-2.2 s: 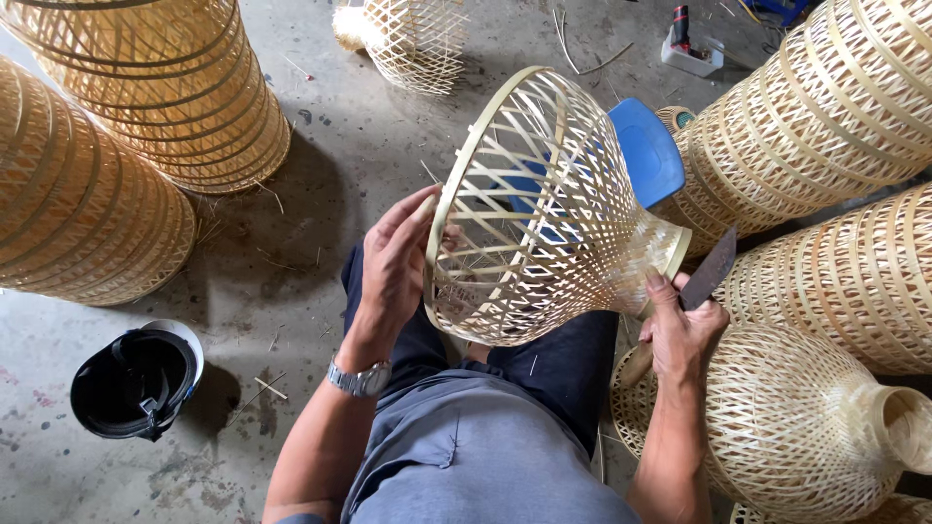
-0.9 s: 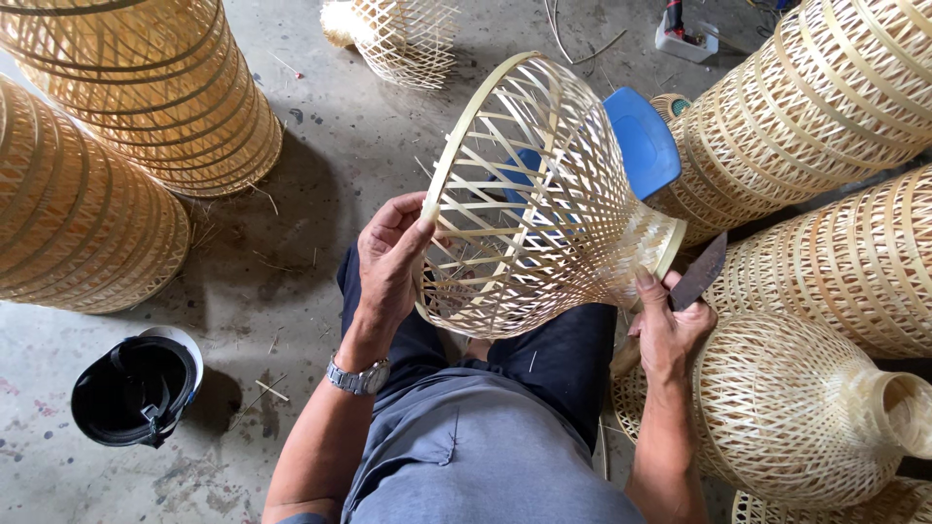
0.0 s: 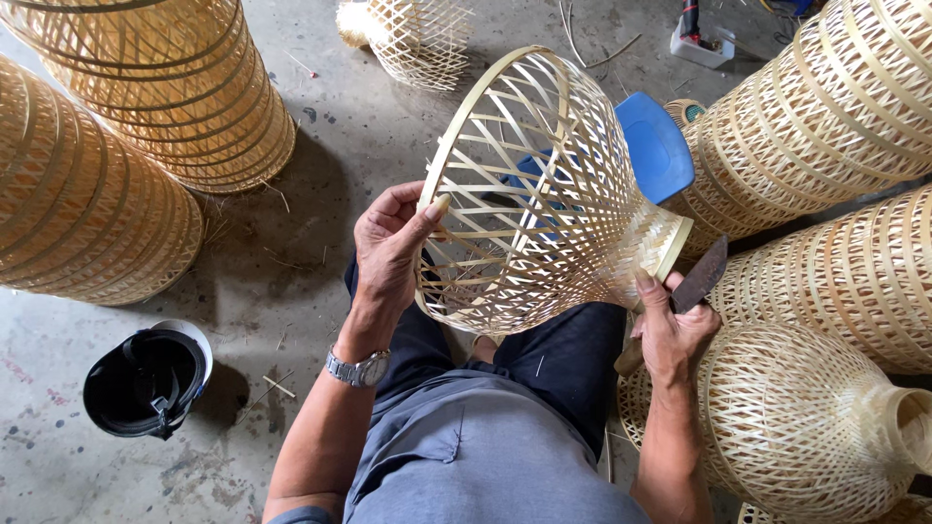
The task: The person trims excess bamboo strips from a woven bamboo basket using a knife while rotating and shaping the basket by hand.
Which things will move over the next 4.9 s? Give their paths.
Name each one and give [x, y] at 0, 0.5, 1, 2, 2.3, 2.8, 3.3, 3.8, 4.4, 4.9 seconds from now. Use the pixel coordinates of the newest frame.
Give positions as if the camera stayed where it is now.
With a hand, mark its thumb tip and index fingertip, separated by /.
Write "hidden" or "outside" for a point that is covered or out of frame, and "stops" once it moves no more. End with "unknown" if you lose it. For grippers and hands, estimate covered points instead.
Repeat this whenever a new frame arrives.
bell-shaped woven bamboo basket: [542, 201] [541, 201] [555, 186] [563, 195] [563, 200] [563, 202] [569, 199] [565, 199] [565, 208] [565, 208]
knife with dark blade and wooden handle: [696, 284] [694, 285] [693, 285] [693, 294] [693, 301] [693, 307] [695, 301] [690, 299] [697, 281] [705, 272]
left hand: [437, 208]/[435, 189] [434, 213]/[432, 193] [433, 228]/[433, 204] [441, 207]/[434, 173] [439, 212]/[441, 183] [464, 193]/[464, 168] [455, 188]/[461, 170] [461, 185]/[464, 161] [477, 216]/[449, 159] [481, 228]/[475, 191]
right hand: [644, 278]/[640, 290] [641, 278]/[638, 285] [644, 283]/[643, 307] [644, 289]/[646, 304] [646, 295]/[646, 312] [649, 298]/[649, 312] [654, 294]/[659, 325] [650, 292]/[658, 323] [662, 272]/[669, 305] [664, 269]/[668, 273]

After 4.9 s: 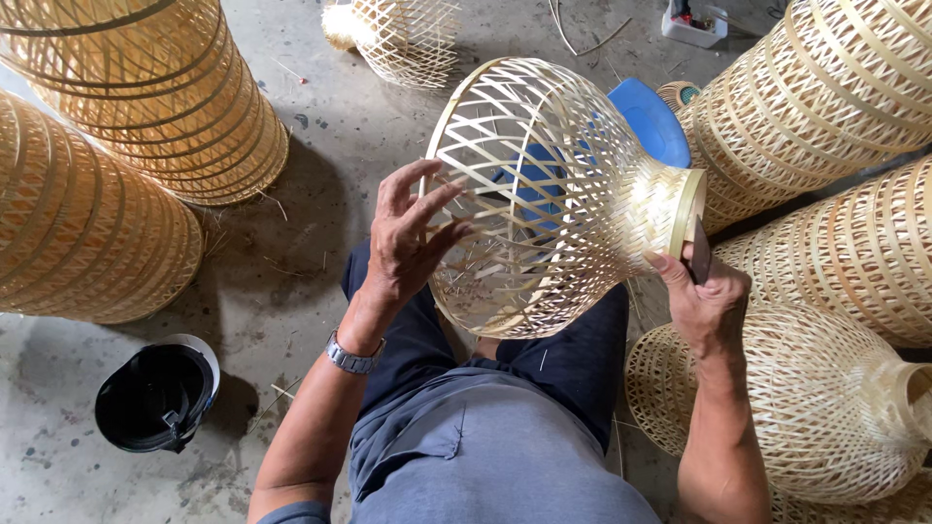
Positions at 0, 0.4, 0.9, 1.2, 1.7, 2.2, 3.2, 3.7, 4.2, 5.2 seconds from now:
bell-shaped woven bamboo basket: [553, 199] [555, 199] [554, 190] [553, 190] [544, 185] [554, 167] [543, 171] [547, 168] [544, 175] [553, 193]
knife with dark blade and wooden handle: [699, 256] [710, 256] [702, 254] [699, 254] [690, 256] [693, 235] [689, 237] [699, 231] [698, 229] [693, 239]
left hand: [470, 225]/[460, 188] [476, 236]/[465, 197] [468, 230]/[453, 197] [473, 232]/[458, 194] [426, 200]/[426, 169] [447, 217]/[434, 180] [432, 199]/[430, 182] [459, 213]/[431, 157] [451, 208]/[429, 165] [460, 219]/[437, 180]
right hand: [657, 255]/[662, 260] [664, 254]/[667, 248] [656, 248]/[661, 249] [653, 248]/[657, 249] [646, 250]/[652, 262] [645, 246]/[642, 260] [641, 235]/[648, 267] [649, 231]/[648, 250] [646, 227]/[654, 263] [642, 240]/[649, 253]

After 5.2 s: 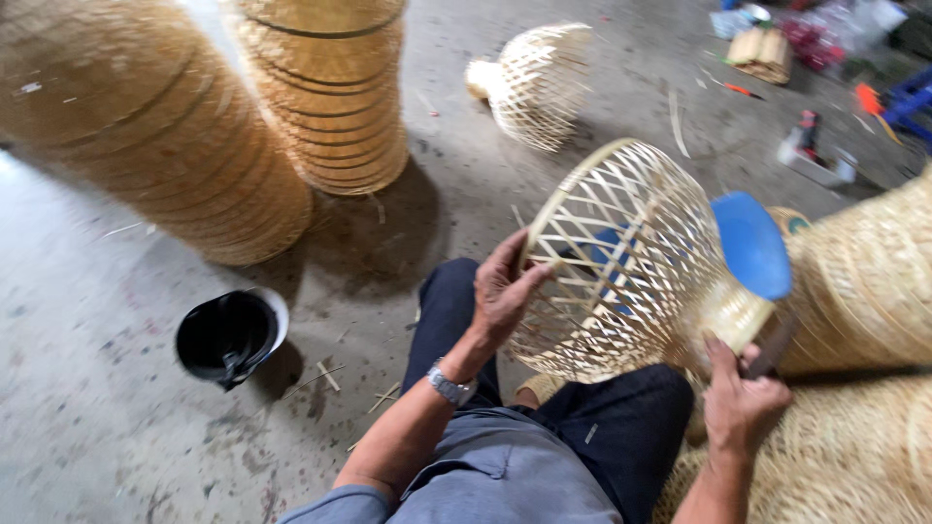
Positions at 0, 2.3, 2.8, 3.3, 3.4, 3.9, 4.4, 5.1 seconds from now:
bell-shaped woven bamboo basket: [638, 269] [626, 247] [628, 253] [618, 226] [609, 213] [602, 197] [627, 231] [622, 238]
knife with dark blade and wooden handle: [767, 352] hidden hidden hidden hidden [757, 352] [752, 346] [748, 352]
left hand: [546, 267]/[535, 228] [555, 273]/[538, 223] [556, 267]/[545, 221] [535, 243]/[537, 215] [522, 237]/[522, 210] [483, 228]/[482, 199] [494, 216]/[500, 190] [513, 229]/[519, 207]

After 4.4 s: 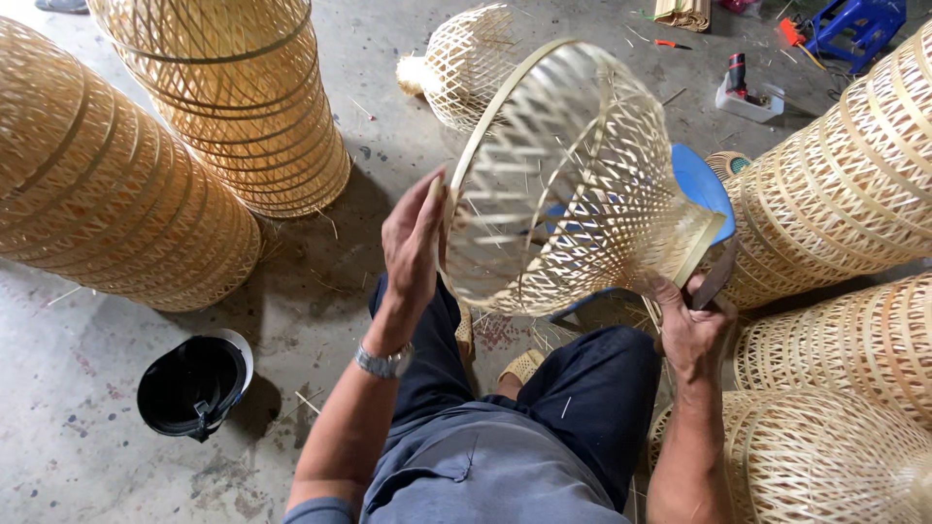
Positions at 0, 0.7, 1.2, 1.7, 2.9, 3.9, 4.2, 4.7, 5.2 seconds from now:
bell-shaped woven bamboo basket: [574, 189] [570, 196] [571, 198] [568, 212] [590, 211] [620, 186] [640, 198] [643, 202] [635, 198]
knife with dark blade and wooden handle: [714, 279] [710, 286] [698, 311] [693, 314] [731, 252] [780, 106] [794, 106] [787, 103] [781, 101]
left hand: [437, 198]/[441, 171] [458, 208]/[462, 184] [460, 209]/[462, 190] [463, 214]/[466, 196] [478, 229]/[475, 185] [543, 269]/[524, 220] [534, 260]/[529, 224] [519, 252]/[530, 227] [526, 238]/[534, 224]
right hand: [657, 275]/[660, 278] [656, 280]/[660, 299] [653, 301]/[681, 340] [648, 303]/[673, 341] [690, 247]/[710, 257] [748, 135]/[770, 145] [748, 127]/[771, 128] [737, 119]/[763, 128] [738, 131]/[772, 124]

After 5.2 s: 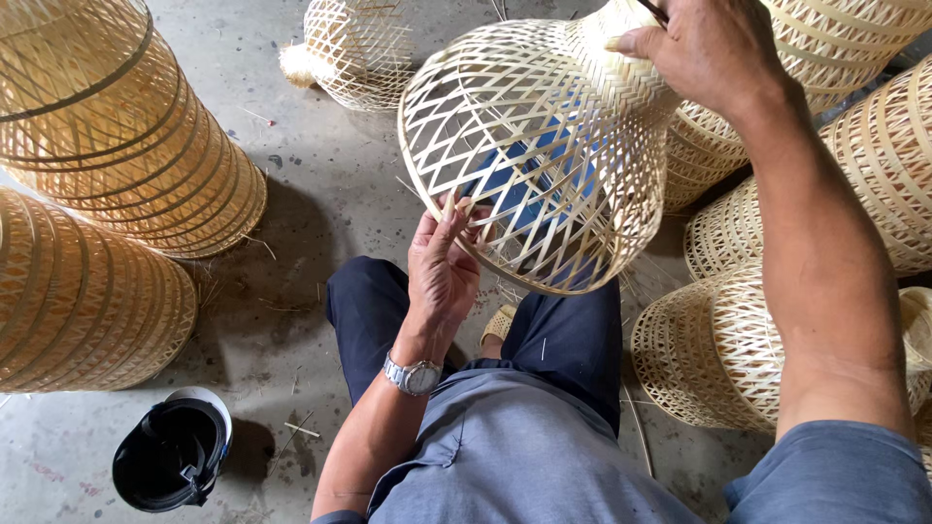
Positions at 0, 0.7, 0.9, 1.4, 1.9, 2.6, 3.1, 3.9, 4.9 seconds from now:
bell-shaped woven bamboo basket: [545, 146] [543, 156] [562, 168] [542, 143] [534, 186] [529, 177] [530, 172] [523, 172] [518, 182]
knife with dark blade and wooden handle: [655, 12] [670, 26] [670, 22] [699, 33] [656, 78] [625, 130] [630, 132] [651, 120] [681, 160]
left hand: [449, 214]/[456, 198] [417, 181]/[440, 167] [436, 210]/[461, 204] [439, 219]/[453, 214] [402, 201]/[414, 200] [470, 218]/[463, 191] [471, 222]/[465, 200] [409, 230]/[403, 201] [421, 225]/[417, 210]
right hand: [624, 52]/[654, 37] [631, 64]/[669, 55] [639, 63]/[675, 61] [663, 64]/[698, 105] [620, 125]/[659, 138] [597, 160]/[631, 149] [601, 163]/[629, 144] [613, 151]/[648, 160] [628, 181]/[628, 167]

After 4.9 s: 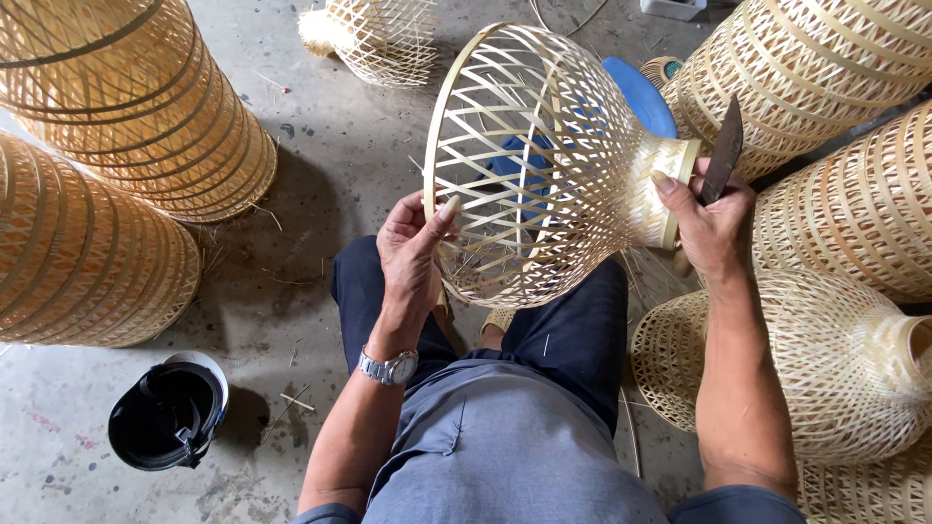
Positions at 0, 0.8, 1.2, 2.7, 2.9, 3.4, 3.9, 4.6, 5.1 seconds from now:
bell-shaped woven bamboo basket: [548, 172] [547, 172] [545, 183] [530, 211] [530, 207] [531, 217] [537, 211] [536, 148] [530, 140]
knife with dark blade and wooden handle: [719, 163] [715, 194] [713, 205] [473, 299] [461, 307] [453, 287] [459, 276] [685, 213] [685, 182]
left hand: [445, 209]/[441, 193] [423, 206]/[417, 180] [422, 211]/[419, 181] [460, 265]/[459, 235] [456, 263]/[453, 233] [454, 263]/[453, 233] [450, 265]/[449, 230] [410, 168]/[414, 136] [421, 186]/[400, 140]
right hand: [662, 180]/[662, 166] [659, 201]/[660, 196] [655, 215]/[654, 213] [487, 268]/[485, 225] [495, 261]/[481, 226] [495, 278]/[487, 224] [498, 270]/[485, 222] [643, 219]/[635, 223] [627, 198]/[637, 192]

